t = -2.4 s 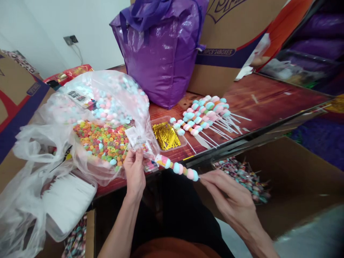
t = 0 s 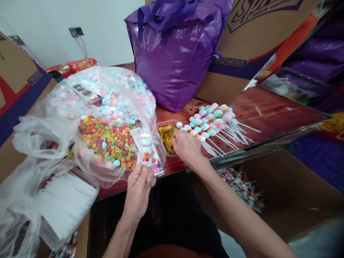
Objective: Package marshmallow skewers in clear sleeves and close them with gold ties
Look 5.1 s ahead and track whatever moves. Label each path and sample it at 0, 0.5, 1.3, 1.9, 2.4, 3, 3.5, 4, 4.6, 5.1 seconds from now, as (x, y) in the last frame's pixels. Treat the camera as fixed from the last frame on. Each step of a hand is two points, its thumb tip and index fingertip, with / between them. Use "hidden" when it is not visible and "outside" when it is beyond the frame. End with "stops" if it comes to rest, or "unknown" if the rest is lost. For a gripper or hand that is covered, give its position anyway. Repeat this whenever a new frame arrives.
pastel marshmallow skewer: (146, 152) (153, 150) (158, 144) (168, 148) (173, 152) (171, 149) (177, 151) (160, 176) (186, 165) hidden
clear printed sleeve: (146, 152) (153, 150) (158, 144) (168, 148) (173, 152) (171, 149) (177, 151) (161, 176) (186, 165) hidden
gold twist tie: hidden hidden (162, 159) (157, 162) (166, 169) (170, 169) (175, 171) (183, 182) hidden hidden
left hand: (148, 164)/(146, 176) (150, 163)/(149, 171) (158, 159)/(153, 161) (164, 160)/(159, 167) (167, 164)/(162, 166) (171, 168)/(163, 167) (177, 171)/(170, 171) (159, 172)/(167, 183) (200, 187)/(200, 198) (149, 152)/(150, 154)
right hand: (174, 140)/(173, 141) (174, 137)/(173, 136) (170, 157)/(168, 161) (167, 165)/(167, 171) (170, 169)/(172, 174) (180, 173)/(168, 169) (179, 175)/(171, 173) (182, 180)/(178, 190) (206, 214)/(191, 213) (222, 187)/(208, 182)

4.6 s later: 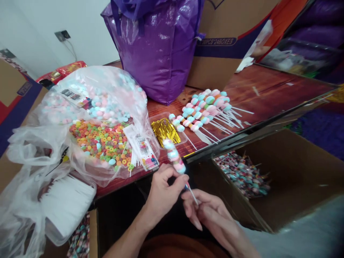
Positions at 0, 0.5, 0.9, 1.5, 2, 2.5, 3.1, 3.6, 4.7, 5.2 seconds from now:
pastel marshmallow skewer: (176, 123) (176, 123) (176, 123) (176, 123) (176, 123) (176, 123) (182, 111) (179, 158) (162, 164) (158, 161)
clear printed sleeve: hidden (143, 148) (145, 157) (152, 159) (161, 162) (164, 158) (149, 149) (146, 152) (148, 157) (150, 155)
left hand: (189, 177)/(188, 187) (142, 148)/(143, 150) (142, 154)/(145, 155) (149, 160)/(146, 159) (152, 155)/(151, 158) (152, 151)/(152, 157) (139, 144)/(139, 149) (134, 146)/(135, 152) (144, 151)/(144, 153) (149, 152)/(153, 154)
right hand: (195, 202)/(183, 202) (212, 174)/(200, 171) (153, 166)/(154, 160) (162, 164)/(161, 165) (174, 159)/(177, 174) (184, 151)/(187, 167) (198, 131)/(195, 134) (210, 182)/(207, 183) (192, 182)/(190, 187) (183, 184)/(181, 192)

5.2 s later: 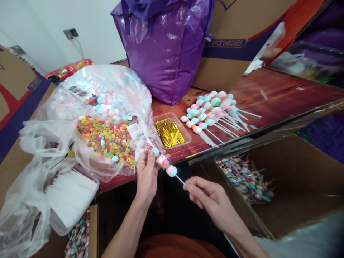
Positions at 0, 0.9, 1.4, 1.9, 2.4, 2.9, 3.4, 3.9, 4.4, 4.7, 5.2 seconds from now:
pastel marshmallow skewer: (162, 160) (153, 155) (151, 149) (150, 148) (152, 147) (152, 147) (145, 148) (145, 150) (136, 146) (141, 144) (146, 142)
clear printed sleeve: (154, 153) (150, 150) (151, 149) (150, 148) (152, 147) (152, 147) (146, 149) (146, 150) (137, 146) (143, 144) (147, 142)
left hand: (153, 150)/(156, 152) (152, 151)/(156, 152) (154, 152)/(159, 154) (166, 157)/(166, 159) (160, 153)/(163, 157) (165, 161)/(168, 170) (154, 158)/(160, 158) (159, 163)/(164, 160) (142, 160)/(144, 171) (145, 157)/(144, 163) (148, 153)/(147, 157)
right hand: (186, 184)/(183, 192) (173, 178)/(171, 185) (167, 173)/(165, 179) (170, 174)/(166, 180) (169, 174)/(164, 175) (169, 176)/(166, 182) (165, 176)/(162, 182) (160, 171)/(158, 178) (168, 143)/(167, 147) (175, 135)/(172, 137) (169, 144)/(166, 144)

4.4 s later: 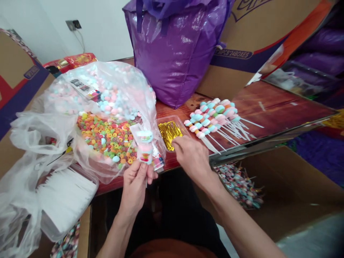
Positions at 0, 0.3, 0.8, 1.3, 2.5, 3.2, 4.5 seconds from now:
pastel marshmallow skewer: (145, 148) (149, 146) (153, 144) (169, 147) (169, 149) (162, 155) hidden
clear printed sleeve: (145, 148) (149, 146) (153, 144) (169, 147) (169, 149) (162, 155) hidden
gold twist tie: hidden hidden (174, 148) (164, 164) (169, 169) (174, 174) hidden
left hand: (149, 163)/(150, 175) (151, 160)/(148, 165) (154, 156)/(152, 160) (167, 165)/(163, 164) (168, 164)/(163, 167) (158, 162)/(167, 167) (146, 149)/(148, 152)
right hand: (174, 146)/(171, 150) (178, 139)/(175, 140) (176, 147)/(172, 147) (168, 163)/(168, 169) (175, 169)/(168, 168) (176, 170)/(174, 178) (166, 176)/(167, 166)

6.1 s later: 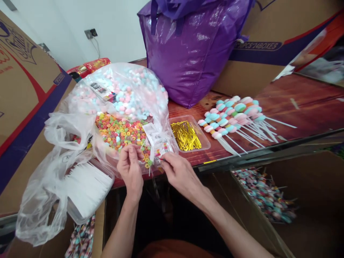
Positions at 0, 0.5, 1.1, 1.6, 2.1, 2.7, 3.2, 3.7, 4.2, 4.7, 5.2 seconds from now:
pastel marshmallow skewer: (209, 128) (209, 128) (209, 128) (209, 128) (209, 128) (209, 128) (209, 128) (209, 128) (209, 128) (225, 128) (201, 166)
clear printed sleeve: (160, 153) (160, 152) (169, 164) (165, 161) (177, 165) (183, 172) (191, 169) (197, 162) (182, 156) (166, 147) (168, 149)
left hand: (133, 148)/(138, 150) (155, 149)/(159, 145) (163, 146)/(166, 140) (160, 141)/(163, 136) (182, 173)/(180, 165) (176, 164)/(175, 170) (174, 157)/(174, 164) (181, 150)/(180, 153) (169, 143)/(166, 146) (154, 140)/(153, 143) (157, 141)/(155, 144)
right hand: (163, 163)/(160, 170) (166, 153)/(162, 155) (177, 163)/(171, 159) (172, 155)/(164, 154) (185, 159)/(187, 173) (195, 170)/(195, 186) (209, 169)/(205, 185) (217, 164)/(207, 177) (230, 138)/(227, 139) (242, 146)/(236, 148) (227, 184)/(224, 185)

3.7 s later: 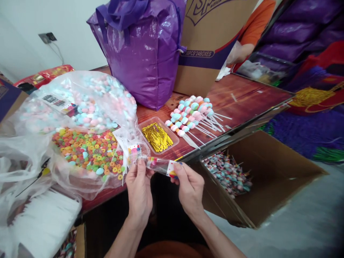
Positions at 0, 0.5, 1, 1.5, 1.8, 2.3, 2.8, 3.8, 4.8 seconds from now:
pastel marshmallow skewer: (174, 128) (174, 128) (182, 128) (165, 168) (157, 173) (149, 170) (141, 162) (123, 156) (126, 152)
clear printed sleeve: (159, 166) (147, 162) (133, 156) (134, 158) (139, 165) (143, 167) (140, 163) (122, 157) (124, 153)
left hand: (143, 158)/(144, 159) (132, 152)/(132, 154) (119, 151)/(121, 154) (120, 152)/(122, 154) (126, 155)/(129, 156) (136, 159)/(141, 161) (140, 160)/(146, 162) (135, 170)/(141, 173) (127, 165)/(127, 175)
right hand: (175, 163)/(170, 177) (188, 136)/(186, 137) (194, 142)/(191, 145) (186, 179)/(182, 182) (182, 181)/(178, 186) (167, 180)/(165, 185) (161, 184)/(162, 194) (140, 169)/(141, 183) (160, 129)/(158, 129)

